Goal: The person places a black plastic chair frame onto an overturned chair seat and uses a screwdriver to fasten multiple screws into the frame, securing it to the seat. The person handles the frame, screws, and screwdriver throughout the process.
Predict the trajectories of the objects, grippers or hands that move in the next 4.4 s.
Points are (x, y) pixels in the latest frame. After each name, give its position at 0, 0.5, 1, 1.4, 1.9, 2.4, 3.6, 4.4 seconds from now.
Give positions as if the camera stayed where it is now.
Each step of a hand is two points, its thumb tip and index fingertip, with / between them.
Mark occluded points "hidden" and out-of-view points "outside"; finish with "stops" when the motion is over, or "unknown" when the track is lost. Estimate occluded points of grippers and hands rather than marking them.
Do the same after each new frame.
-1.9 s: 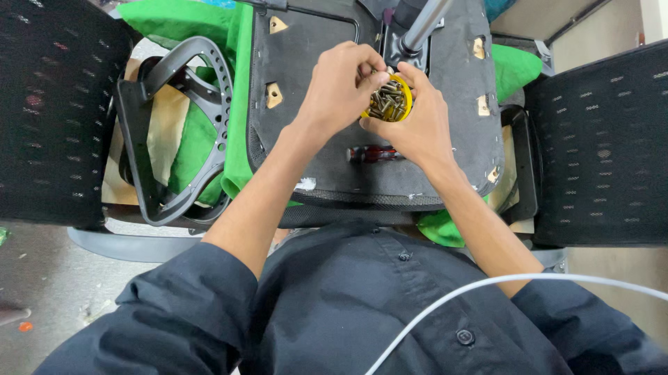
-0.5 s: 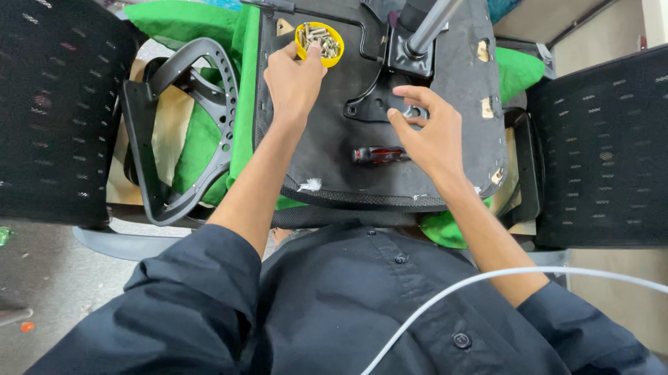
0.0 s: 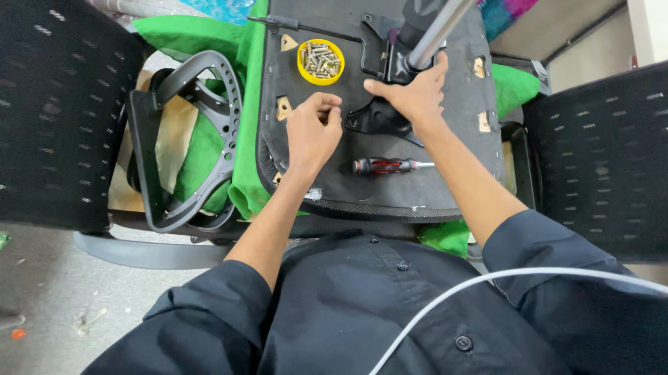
black chair tilt mechanism with gas lift: (405, 65) (401, 57) (418, 43) (417, 34) (421, 32) (423, 29) (399, 16) (416, 19)
left hand: (334, 110)/(335, 103) (337, 111)/(340, 105) (339, 113)/(343, 105) (345, 119)/(349, 115) (313, 81)/(336, 107) (306, 54)/(307, 56) (348, 46)/(348, 46) (394, 129)/(390, 89)
right hand: (374, 89)/(447, 56) (386, 87)/(434, 53) (411, 80)/(432, 25) (418, 74)/(429, 13) (416, 87)/(457, 32) (404, 75)/(459, 41) (411, 20)/outside (429, 6)/outside

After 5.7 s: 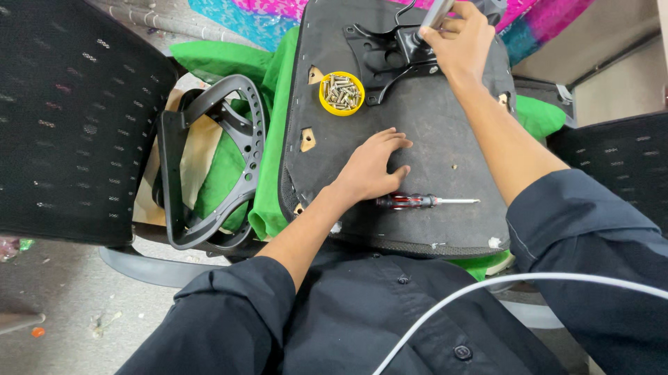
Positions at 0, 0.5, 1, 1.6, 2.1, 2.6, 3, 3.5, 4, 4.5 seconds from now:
black chair tilt mechanism with gas lift: (415, 50) (428, 70) stops
red and black screwdriver: (413, 201) (413, 201) (422, 203) (395, 180) (423, 190) (417, 180) (377, 171) (268, 194) (267, 189) (276, 188)
black plastic armrest frame: (213, 159) (213, 159) (213, 159) (213, 159) (213, 159) (213, 159) (248, 147) (264, 133) (249, 135) (241, 133)
left hand: (404, 172)/(406, 145) (413, 179)/(411, 162) (404, 227)/(410, 180) (386, 172)/(378, 157) (364, 106)/(329, 70) (343, 83)/(317, 56) (240, 180)/(218, 172) (239, 201)/(225, 201) (233, 203)/(229, 205) (229, 191)/(234, 197)
right hand: (424, 32)/(443, 12) (438, 120)/(439, 106) (429, 230)/(426, 189) (429, 152)/(412, 155) (426, 148)/(419, 153) (414, 149)/(413, 160) (388, 134)/(392, 149) (291, 167)/(302, 179) (294, 158)/(302, 171) (306, 153)/(314, 166)

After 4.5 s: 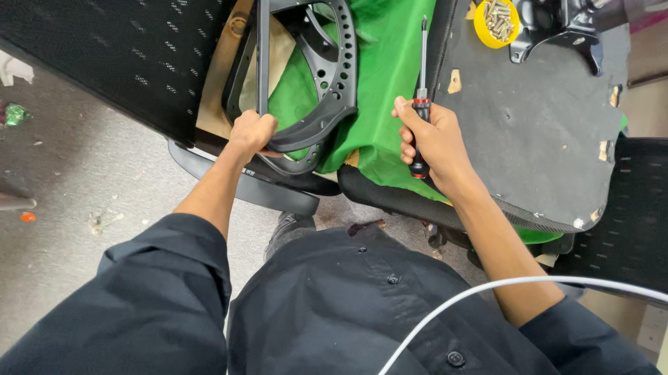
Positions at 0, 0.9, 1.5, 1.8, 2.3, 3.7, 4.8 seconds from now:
red and black screwdriver: (421, 123) (516, 155) (628, 160) (648, 144) (609, 99) (575, 177) (527, 150)
black plastic armrest frame: (308, 63) (463, 94) (566, 128) (549, 131) (493, 121) (504, 137) (490, 138)
left hand: (270, 124)/(271, 133) (370, 153)/(371, 141) (497, 188)/(482, 155) (443, 65)/(432, 54) (410, 106)/(389, 142) (458, 127)/(457, 121) (414, 146)/(419, 135)
right hand: (399, 103)/(398, 120) (526, 114)/(500, 141) (588, 152)/(589, 148) (611, 154)/(605, 139) (582, 126)/(588, 124) (583, 179)/(600, 162) (529, 138)/(544, 115)

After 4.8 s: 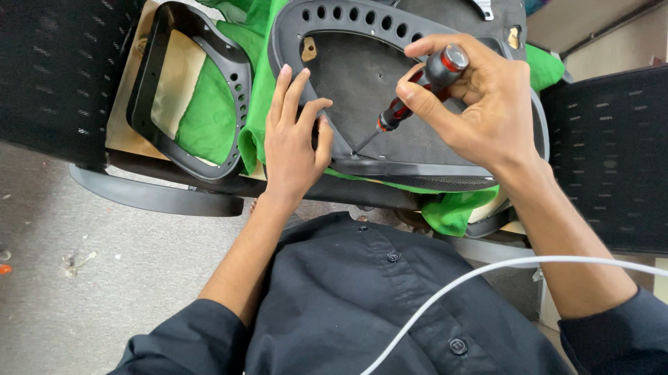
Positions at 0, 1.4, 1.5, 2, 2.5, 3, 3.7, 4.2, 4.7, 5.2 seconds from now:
red and black screwdriver: (412, 99) (428, 125) (432, 127) (429, 123) (442, 131) (450, 141) (454, 141) (453, 136) (453, 139) (471, 137)
left hand: (322, 119)/(325, 106) (325, 123)/(328, 109) (326, 124)/(329, 110) (334, 130)/(335, 126) (355, 123)/(342, 128) (355, 122)/(344, 127) (352, 121)/(343, 127) (353, 121)/(342, 128) (353, 121)/(344, 127) (350, 135)/(353, 129)
right hand: (404, 86)/(415, 57) (439, 137)/(441, 86) (442, 138)/(443, 94) (425, 138)/(446, 79) (418, 141)/(447, 95) (443, 156)/(465, 120) (447, 152)/(467, 111) (443, 150)/(475, 98) (443, 152)/(479, 103) (464, 143)/(499, 99)

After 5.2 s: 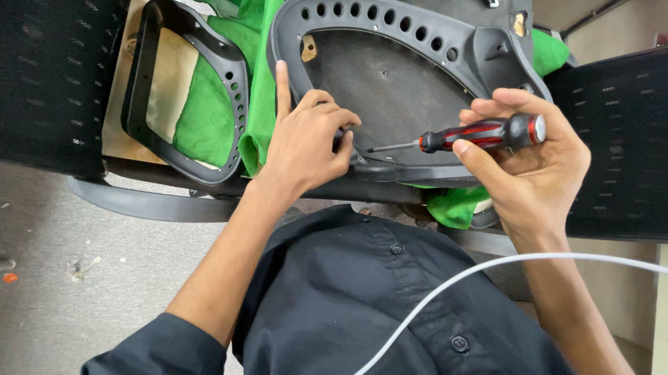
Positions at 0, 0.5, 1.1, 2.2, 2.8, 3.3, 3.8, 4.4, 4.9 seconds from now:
red and black screwdriver: (470, 136) (487, 134) (497, 132) stops
left hand: (348, 137)/(350, 131) (355, 150)/(356, 145) (346, 161)/(355, 149) (351, 157)/(355, 153) (355, 163)/(358, 156) (367, 158)/(376, 148) (361, 164)/(359, 156) (357, 163)/(352, 160) (356, 157)/(358, 161)
right hand: (464, 143)/(498, 97) (481, 137)/(525, 89) (492, 133)/(538, 88) (489, 134)/(536, 88) (488, 136)/(534, 90) (490, 136)/(536, 91) (497, 133)/(544, 89) stops

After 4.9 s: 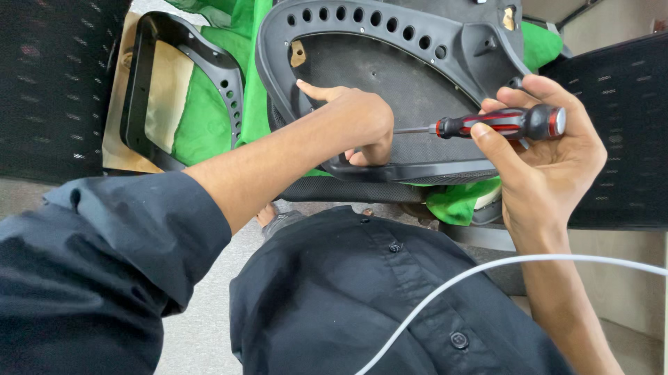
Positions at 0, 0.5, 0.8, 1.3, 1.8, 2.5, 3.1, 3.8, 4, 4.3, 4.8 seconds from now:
red and black screwdriver: (486, 125) (489, 125) (492, 125) (498, 122) (434, 75) (370, 43) (371, 41) (358, 35) (355, 34) (372, 38) (380, 48)
black plastic armrest frame: (392, 91) (391, 92) (391, 92) (391, 92) (394, 90) (395, 93) (397, 93) (400, 96) (400, 96) (402, 97) (408, 100)
left hand: (347, 157)/(350, 160) (360, 146)/(356, 135) (379, 132)/(370, 106) (353, 82)/(343, 81) (292, 101)/(250, 78) (294, 102)/(259, 68) (296, 102)/(260, 65) (296, 105)/(263, 69) (297, 105)/(264, 70) (299, 105)/(267, 69) (307, 109)/(273, 73)
right hand: (481, 125)/(525, 81) (483, 124)/(528, 80) (485, 128)/(532, 82) (492, 117)/(544, 81) (425, 71)/(476, 25) (352, 43)/outside (357, 44)/outside (341, 51)/outside (337, 50)/outside (357, 38)/outside (385, 59)/outside

